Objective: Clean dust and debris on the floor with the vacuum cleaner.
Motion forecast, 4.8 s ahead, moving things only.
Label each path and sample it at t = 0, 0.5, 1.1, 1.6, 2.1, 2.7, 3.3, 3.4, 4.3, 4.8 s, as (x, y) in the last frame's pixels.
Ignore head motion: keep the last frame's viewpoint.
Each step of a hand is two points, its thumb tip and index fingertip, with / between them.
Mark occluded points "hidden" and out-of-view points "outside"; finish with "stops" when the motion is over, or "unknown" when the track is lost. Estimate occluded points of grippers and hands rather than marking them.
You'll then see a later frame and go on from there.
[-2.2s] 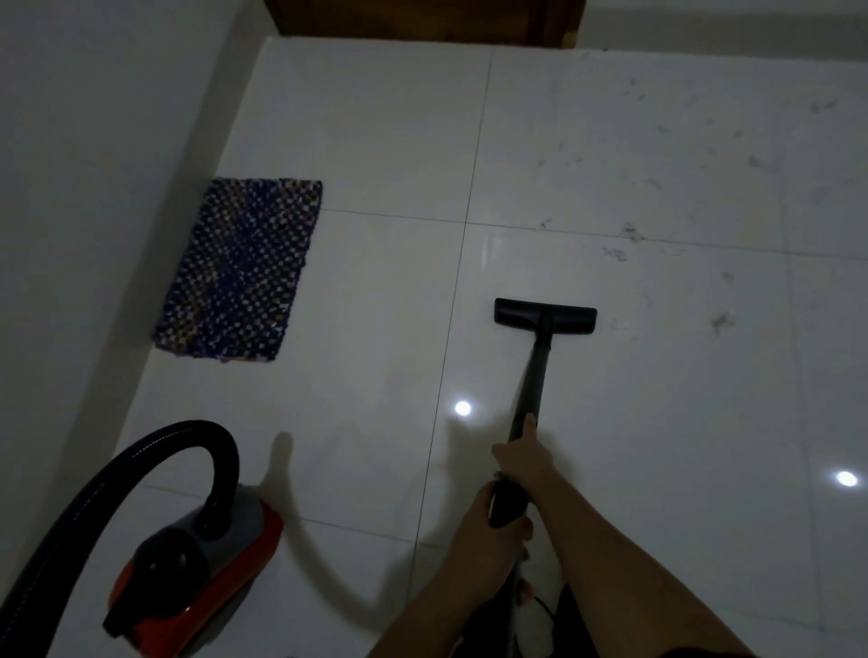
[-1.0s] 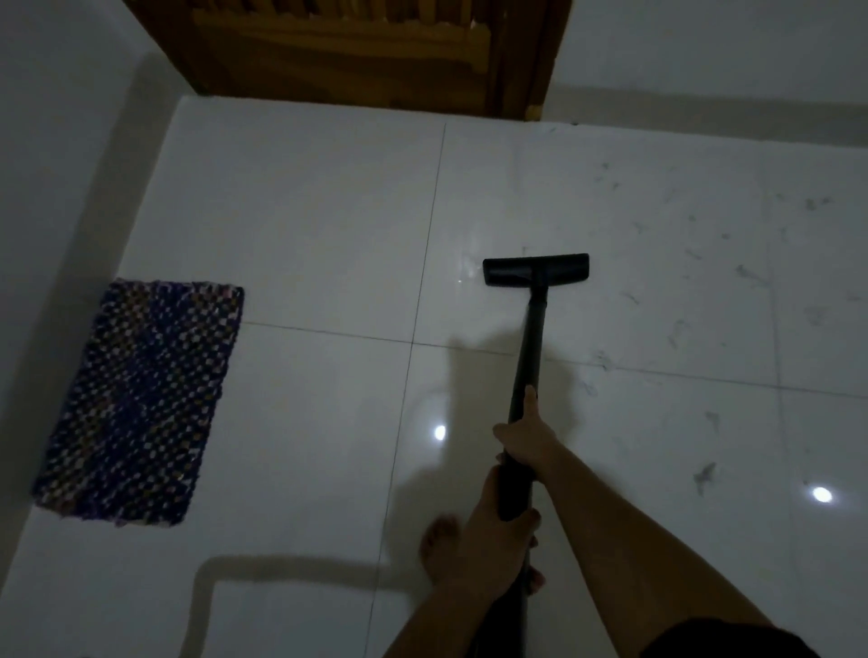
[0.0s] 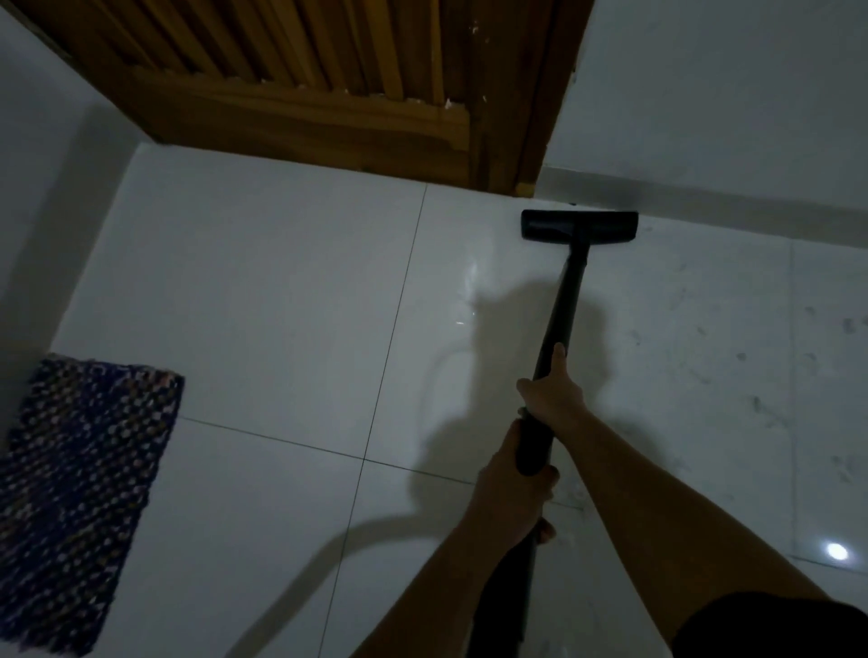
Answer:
black vacuum tube with hose and floor nozzle: (555, 346) (615, 340) (693, 387) (666, 438) (623, 520) outside outside outside outside outside
left hand: (550, 469)/(539, 412) (613, 466)/(600, 401) (690, 519)/(669, 442) (660, 582)/(641, 500) outside/(599, 619) outside outside outside outside outside
right hand: (523, 386)/(560, 342) (577, 375)/(617, 335) (645, 416)/(692, 384) (621, 461)/(667, 425) (578, 538)/(629, 494) outside/(611, 633) outside outside outside outside

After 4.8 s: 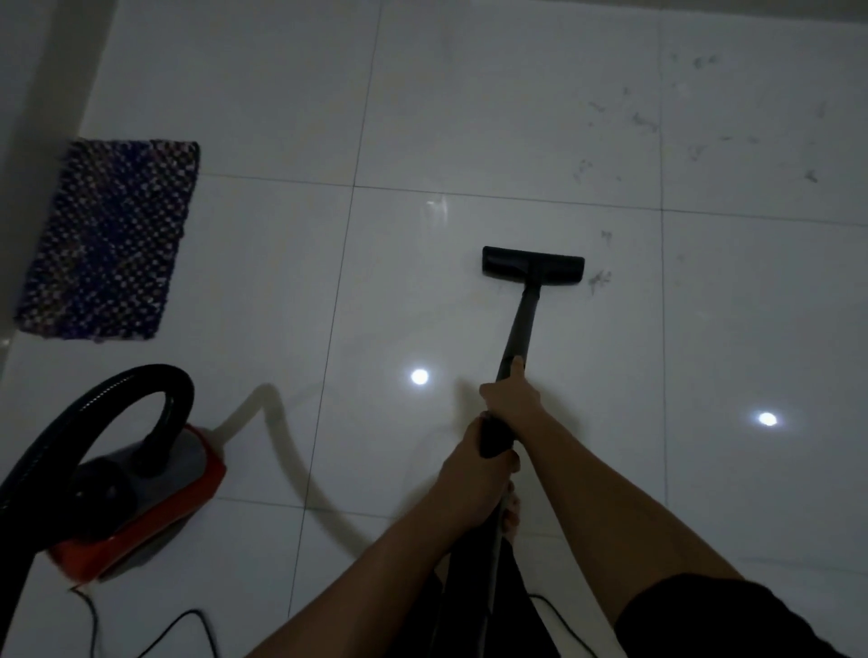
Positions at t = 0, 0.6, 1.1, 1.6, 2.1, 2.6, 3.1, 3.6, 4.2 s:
black vacuum tube with hose and floor nozzle: (514, 355) (494, 449) (587, 426) (634, 322) (602, 187) (623, 111) (656, 59) (673, 10) outside
left hand: (516, 451)/(514, 417) (481, 574)/(489, 538) (589, 532)/(592, 502) (653, 399)/(642, 373) (607, 240)/(597, 225) (629, 149)/(623, 145) (663, 100)/(645, 93) (686, 42)/(674, 41) (712, 9)/(704, 7)
right hand: (486, 393)/(514, 359) (465, 480)/(499, 446) (547, 451)/(581, 420) (594, 354)/(625, 325) (568, 224)/(598, 205) (591, 152)/(619, 136) (624, 100)/(646, 86) (643, 50)/(662, 35) (666, 23)/(690, 6)

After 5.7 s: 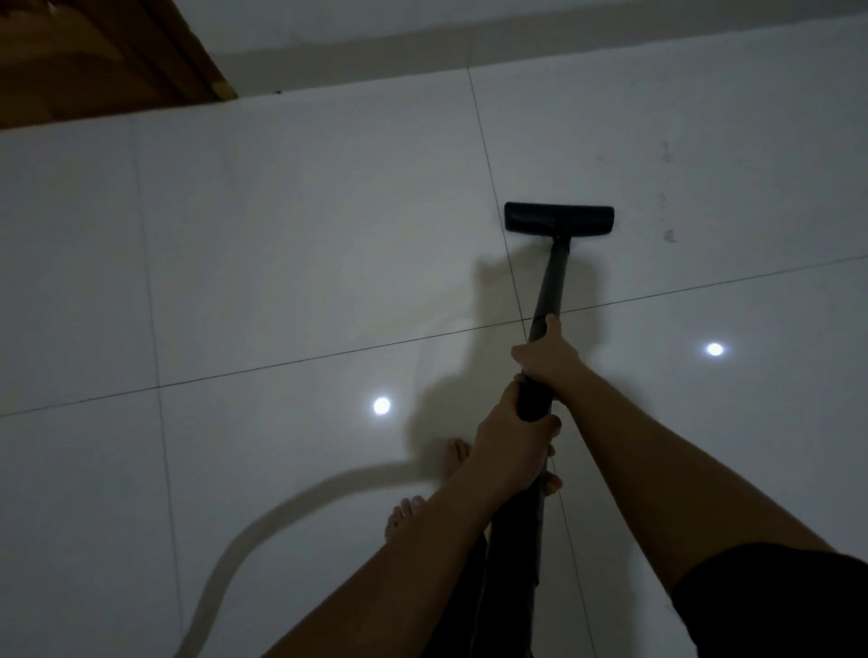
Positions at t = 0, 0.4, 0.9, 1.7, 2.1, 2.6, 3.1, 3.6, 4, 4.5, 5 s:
black vacuum tube with hose and floor nozzle: (545, 315) (557, 366) (583, 396) (452, 481) (532, 555) (607, 648) outside outside outside outside outside
left hand: (554, 419)/(542, 377) (573, 485)/(560, 438) (608, 530)/(590, 480) (477, 613)/(466, 566) outside outside outside outside outside unknown
right hand: (517, 349)/(551, 309) (531, 399)/(563, 355) (555, 429)/(583, 380) (439, 504)/(458, 451) (515, 582)/(534, 518) outside/(591, 594) outside outside outside outside outside

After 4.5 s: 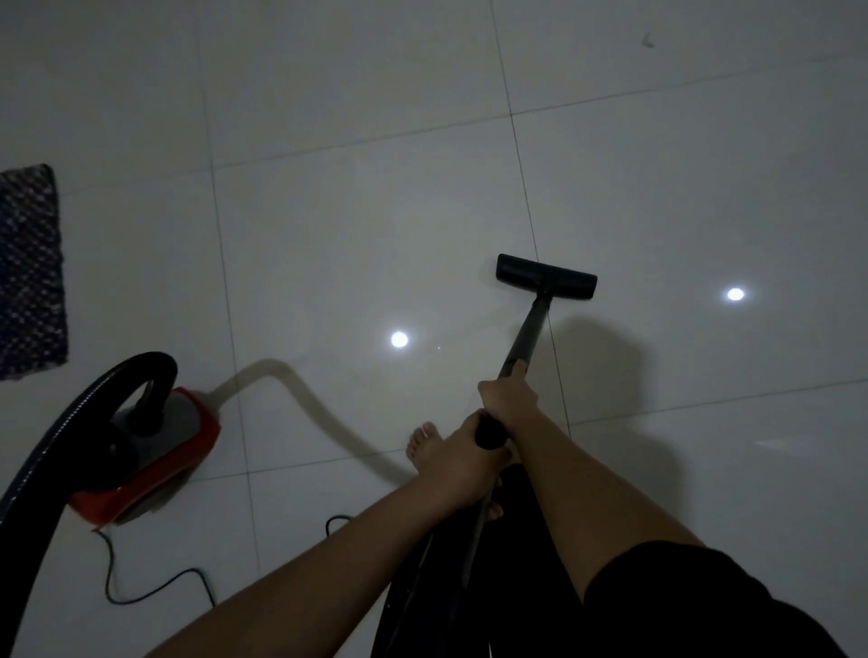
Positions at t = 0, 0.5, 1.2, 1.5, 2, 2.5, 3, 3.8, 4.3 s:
black vacuum tube with hose and floor nozzle: (517, 358) (515, 307) (606, 109) (636, 48) outside outside outside outside outside
right hand: (489, 388)/(523, 359) (487, 343)/(519, 318) (575, 144)/(605, 129) (600, 97)/(630, 80) (571, 7)/outside outside outside outside outside

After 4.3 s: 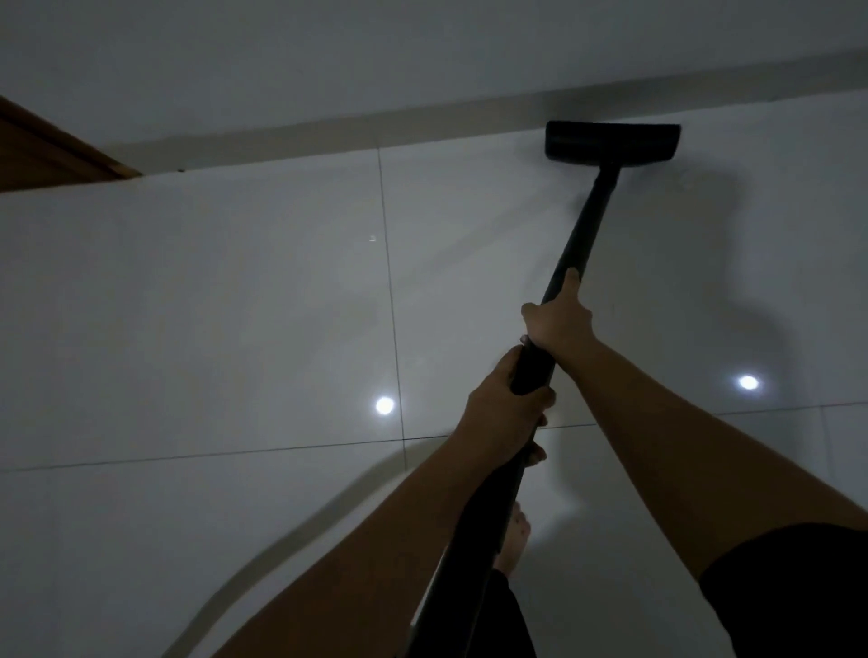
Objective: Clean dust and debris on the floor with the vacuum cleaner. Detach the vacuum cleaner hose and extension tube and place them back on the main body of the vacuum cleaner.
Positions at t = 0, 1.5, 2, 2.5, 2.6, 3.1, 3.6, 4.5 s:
black vacuum tube with hose and floor nozzle: (560, 285) (671, 338) (574, 476) (502, 560) (501, 566) (470, 580) (419, 557) (217, 501)
left hand: (550, 390)/(540, 342) (675, 456)/(657, 404) (558, 620)/(557, 546) outside/(476, 645) outside/(463, 622) outside/(445, 576) (386, 594)/(384, 542) (159, 517)/(113, 486)
right hand: (529, 308)/(574, 266) (634, 363)/(679, 322) (543, 493)/(580, 455) (465, 561)/(528, 518) (461, 559)/(527, 520) (458, 538)/(532, 525) (406, 569)/(417, 510) (239, 504)/(241, 462)

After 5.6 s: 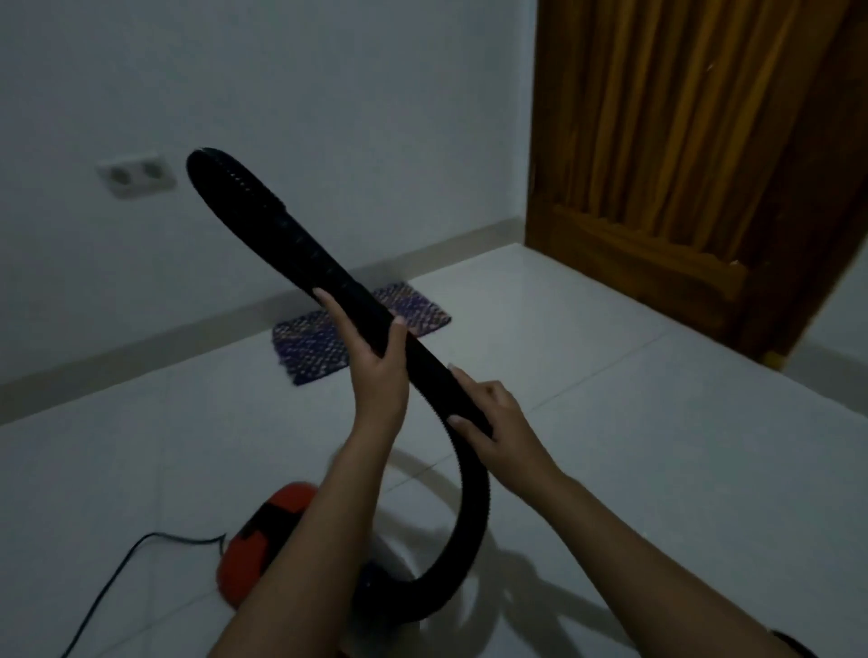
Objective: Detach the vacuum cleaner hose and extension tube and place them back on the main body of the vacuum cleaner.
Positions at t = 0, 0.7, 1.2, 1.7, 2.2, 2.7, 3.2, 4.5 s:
black vacuum tube with hose and floor nozzle: (434, 380) (426, 430) (480, 437) (486, 429) (453, 444) (445, 439) (436, 419) (439, 419)
red canister vacuum body: (305, 563) (323, 578) (407, 562) (442, 559) (442, 558) (435, 558) stops
left hand: (401, 312)/(316, 275) (364, 356)/(295, 335) (420, 357)/(363, 337) (449, 368)/(394, 345) (420, 400)/(375, 378) (400, 401)/(366, 381) (365, 528)/(354, 518) (365, 532)/(356, 519)
right hand: (449, 411)/(451, 361) (480, 441)/(477, 409) (604, 424)/(594, 384) (481, 447)/(531, 362) (459, 474)/(487, 402) (451, 466)/(462, 409) (451, 450)/(459, 405) (450, 449)/(456, 401)

